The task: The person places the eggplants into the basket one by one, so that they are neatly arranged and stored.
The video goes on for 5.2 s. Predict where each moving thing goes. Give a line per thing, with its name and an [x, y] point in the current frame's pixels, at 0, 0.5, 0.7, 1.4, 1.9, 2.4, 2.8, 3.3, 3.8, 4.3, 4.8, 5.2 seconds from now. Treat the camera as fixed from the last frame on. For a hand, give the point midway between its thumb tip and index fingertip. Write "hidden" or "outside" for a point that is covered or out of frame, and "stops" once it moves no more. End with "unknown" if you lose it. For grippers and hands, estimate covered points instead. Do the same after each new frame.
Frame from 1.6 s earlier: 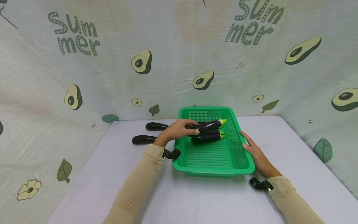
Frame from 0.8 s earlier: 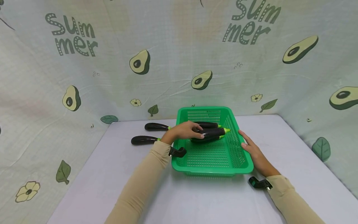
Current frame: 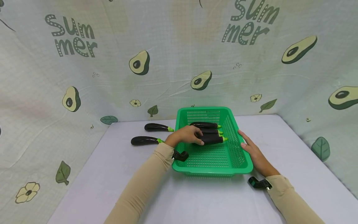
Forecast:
left hand: [205, 141] [204, 143] [204, 143] [204, 144] [204, 144] [203, 144] [203, 144] [203, 144] [203, 138] [190, 126] [171, 127] [165, 131]

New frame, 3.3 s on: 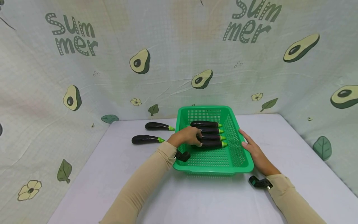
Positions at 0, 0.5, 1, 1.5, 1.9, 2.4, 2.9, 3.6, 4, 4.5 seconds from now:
left hand: [204, 143] [204, 137] [191, 125] [172, 126] [166, 130] [158, 131] [146, 130] [137, 130] [137, 133] [139, 137]

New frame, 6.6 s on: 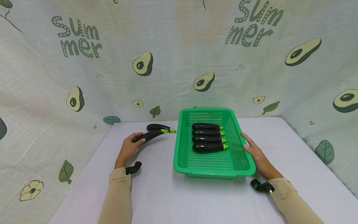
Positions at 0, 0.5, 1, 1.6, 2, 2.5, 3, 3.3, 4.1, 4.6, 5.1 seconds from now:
dark purple eggplant with green stem: [149, 135] [150, 133] [154, 132] [161, 130] [167, 130] [172, 130] [178, 130] [181, 129] [193, 126] [201, 129] [205, 129]
left hand: [143, 137] [144, 135] [148, 133] [155, 132] [160, 132] [165, 131] [170, 132] [173, 131] [184, 127] [193, 128] [195, 129]

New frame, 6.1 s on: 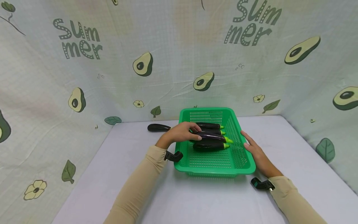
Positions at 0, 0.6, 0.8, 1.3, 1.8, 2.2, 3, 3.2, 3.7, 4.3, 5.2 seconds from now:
dark purple eggplant with green stem: [211, 137] [215, 142] [214, 143] [214, 146] [213, 148] [212, 156] [213, 164] stops
left hand: [203, 136] [207, 139] [207, 141] [207, 145] [206, 147] [205, 150] [205, 141] [202, 138] [194, 131] [175, 120] [159, 122]

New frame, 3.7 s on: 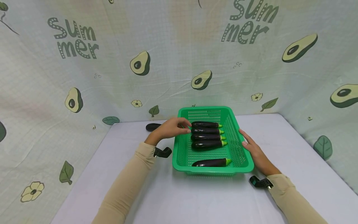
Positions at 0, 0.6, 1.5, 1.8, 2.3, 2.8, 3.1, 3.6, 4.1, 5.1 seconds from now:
left hand: [192, 130] [173, 119] [157, 121] [152, 120] [154, 122] [155, 125] stops

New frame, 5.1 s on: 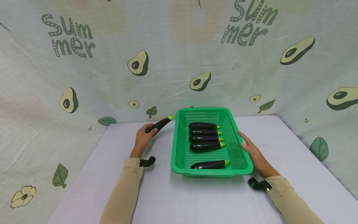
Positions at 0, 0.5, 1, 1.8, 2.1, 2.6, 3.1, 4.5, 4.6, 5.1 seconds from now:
dark purple eggplant with green stem: [160, 124] [160, 125] [161, 124] [169, 122] [173, 122] [178, 124] [182, 126] [199, 128] [200, 129] [204, 133]
left hand: [154, 127] [154, 128] [157, 126] [165, 125] [167, 124] [173, 125] [176, 127] [190, 128] [191, 129] [196, 133]

